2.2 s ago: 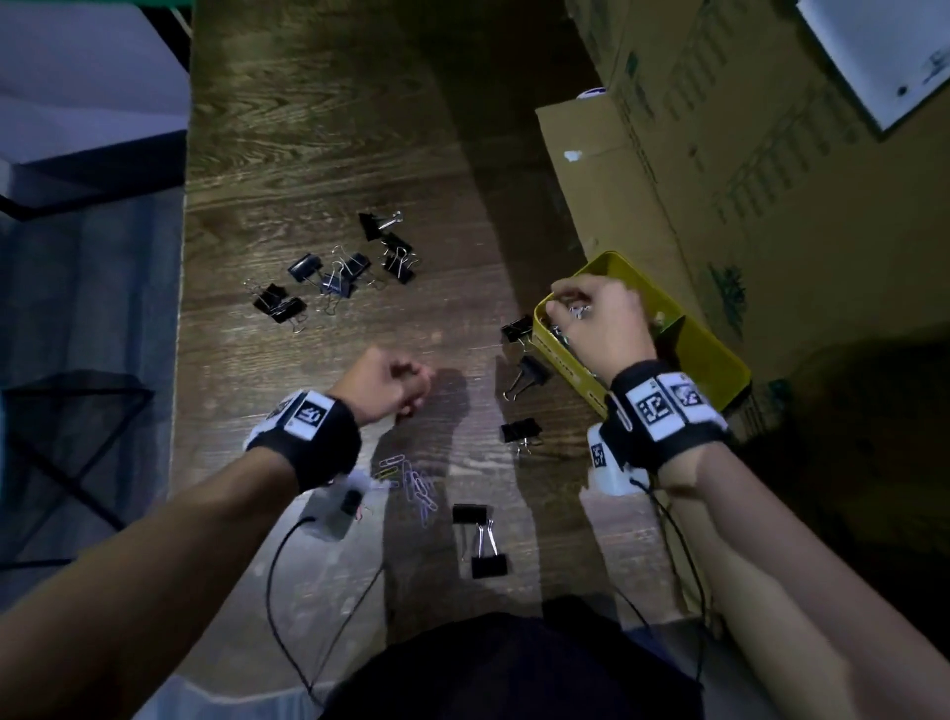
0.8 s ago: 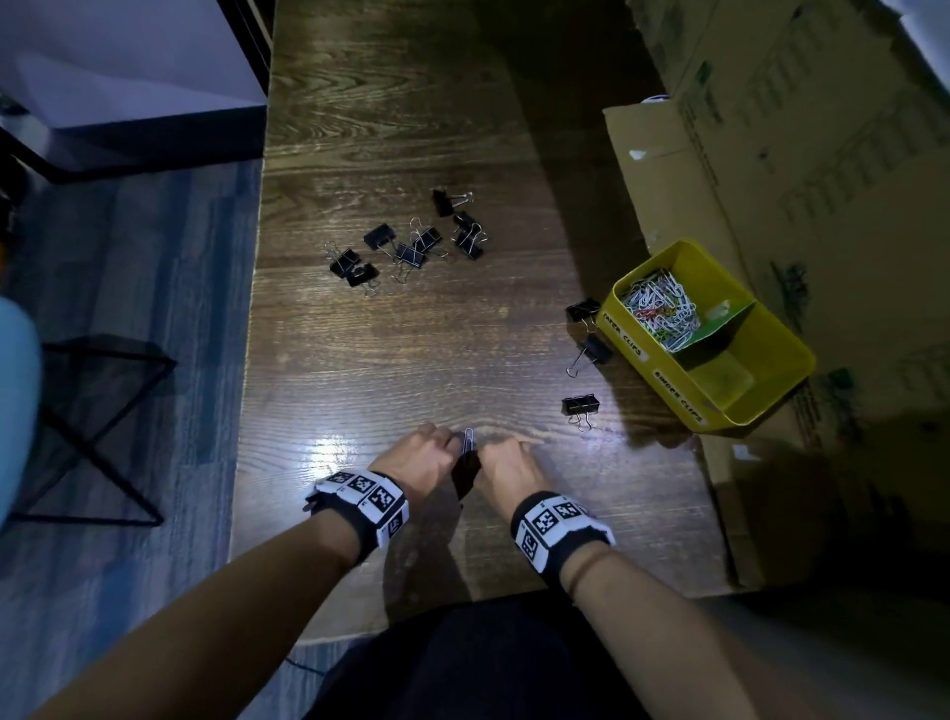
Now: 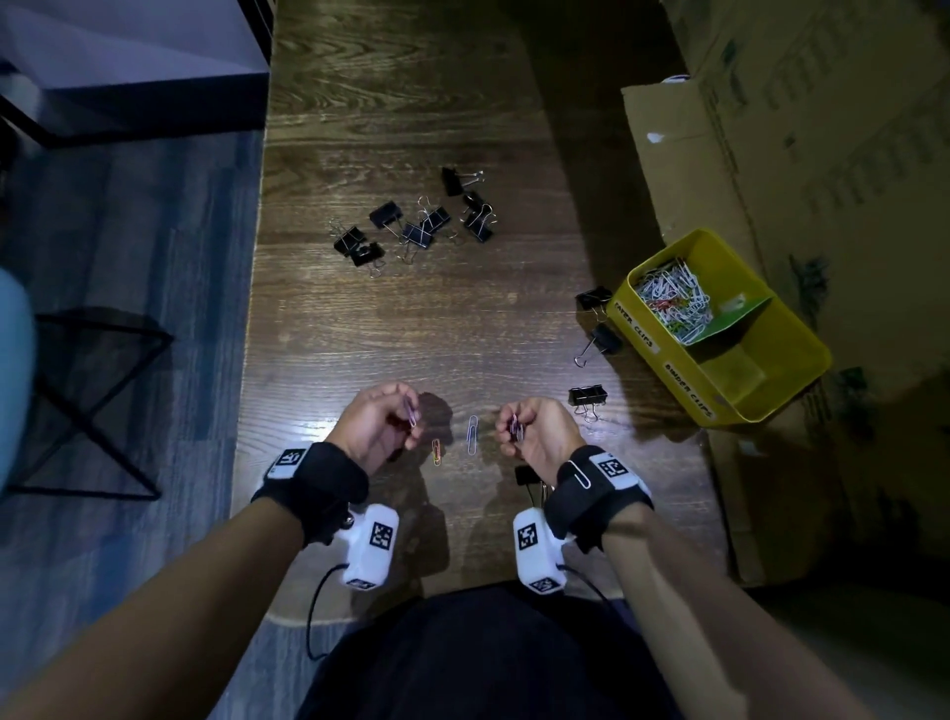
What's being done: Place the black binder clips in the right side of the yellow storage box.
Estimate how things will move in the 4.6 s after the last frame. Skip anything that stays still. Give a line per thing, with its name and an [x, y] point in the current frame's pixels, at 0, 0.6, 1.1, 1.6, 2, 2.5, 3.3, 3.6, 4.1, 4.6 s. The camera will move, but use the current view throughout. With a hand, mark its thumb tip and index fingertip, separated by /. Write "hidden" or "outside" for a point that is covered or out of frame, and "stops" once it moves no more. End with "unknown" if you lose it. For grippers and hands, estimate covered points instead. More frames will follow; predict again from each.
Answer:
black binder clip: [594, 300] [594, 300] [594, 300] [594, 300] [594, 300] [588, 320] [540, 335] [540, 335] [540, 335] hidden
black binder clip: [604, 340] [604, 340] [604, 340] [604, 340] [604, 340] [581, 361] [502, 439] stops
black binder clip: [588, 396] [588, 396] [588, 396] [588, 396] [588, 396] [580, 406] [537, 433] stops
bunch of black binder clips: hidden hidden hidden hidden hidden hidden hidden [430, 207] [475, 272] [509, 379]
bunch of paper clips: [411, 414] hidden hidden [713, 257] hidden hidden hidden hidden hidden hidden
bunch of paper clips: [515, 428] [463, 432] [583, 349] [704, 265] hidden hidden hidden hidden hidden hidden
left hand: [411, 420]/[416, 409] [438, 448]/[431, 446] [469, 412]/[457, 424] [699, 253]/[700, 274] [624, 244]/[654, 245] [580, 355]/[600, 309] [405, 257]/[357, 192] [433, 264]/[417, 176] [480, 340]/[484, 246] [506, 446]/[507, 352]
right hand: [518, 425]/[506, 419] [472, 433]/[478, 434] [550, 353]/[532, 379] [700, 268]/[678, 259] [704, 283]/[703, 255] [582, 419]/[582, 390] [475, 227]/[482, 186] [442, 241]/[435, 167] [483, 302]/[478, 247] [513, 400]/[511, 348]

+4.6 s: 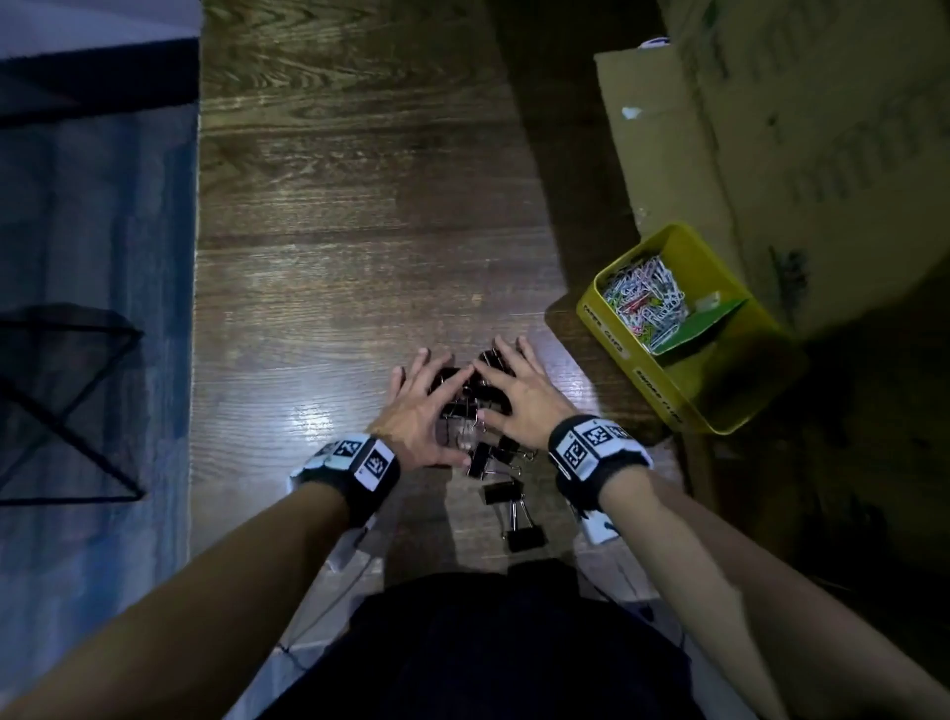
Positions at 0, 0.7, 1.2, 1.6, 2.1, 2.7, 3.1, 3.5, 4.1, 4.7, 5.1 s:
bunch of black binder clips: [472, 393] [490, 425] [447, 423] [441, 422] [435, 428] [460, 415] [476, 391] [706, 333] [704, 352] [702, 370] [702, 370]
few black binder clips: hidden hidden hidden hidden hidden hidden hidden hidden [594, 404] [553, 393] [565, 395]
left hand: [472, 462]/[470, 362] [506, 500]/[519, 467] [480, 479]/[497, 459] [461, 465]/[469, 459] [428, 416]/[447, 402] [456, 405]/[471, 394] [477, 377]/[488, 369] [709, 346]/[713, 324] [601, 309]/[628, 306] [523, 403]/[538, 381] [431, 327]/[448, 329]
right hand: [479, 412]/[476, 355] [551, 406]/[558, 390] [546, 451]/[549, 421] [573, 422]/[561, 408] [532, 415]/[558, 438] [532, 428]/[526, 406] [593, 362]/[588, 380] [782, 315]/[744, 357] [719, 325]/[714, 325] [565, 425]/[555, 383] [543, 414]/[562, 399]

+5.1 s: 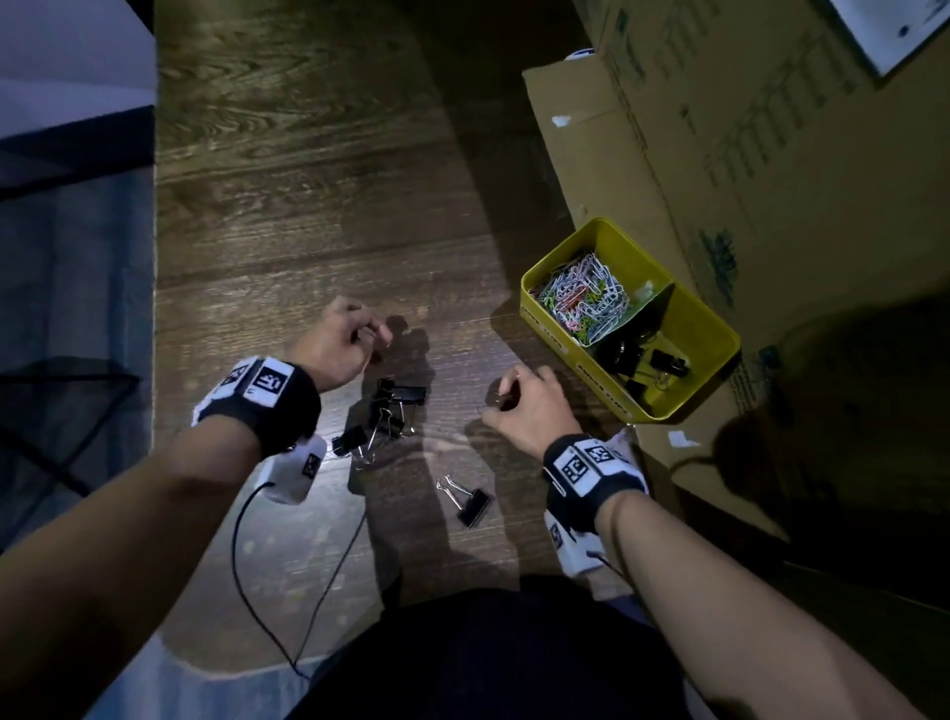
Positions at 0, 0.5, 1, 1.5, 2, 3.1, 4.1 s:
handful of black binder clips: [389, 408] [409, 393] [414, 363] [643, 312] [670, 337] hidden hidden
few black binder clips: [506, 395] [496, 421] [555, 383] [670, 341] hidden hidden hidden
left hand: [371, 341]/[388, 340] [422, 402]/[409, 372] [427, 362]/[415, 351] [648, 328]/[648, 320] [670, 361]/[681, 321] [392, 479]/[390, 432] [648, 340]/[650, 334]
right hand: [486, 415]/[504, 399] [472, 433]/[487, 424] [527, 382]/[545, 365] [669, 311]/[679, 313] [690, 289]/[667, 296] [448, 507]/[453, 491] [674, 341]/[684, 304]

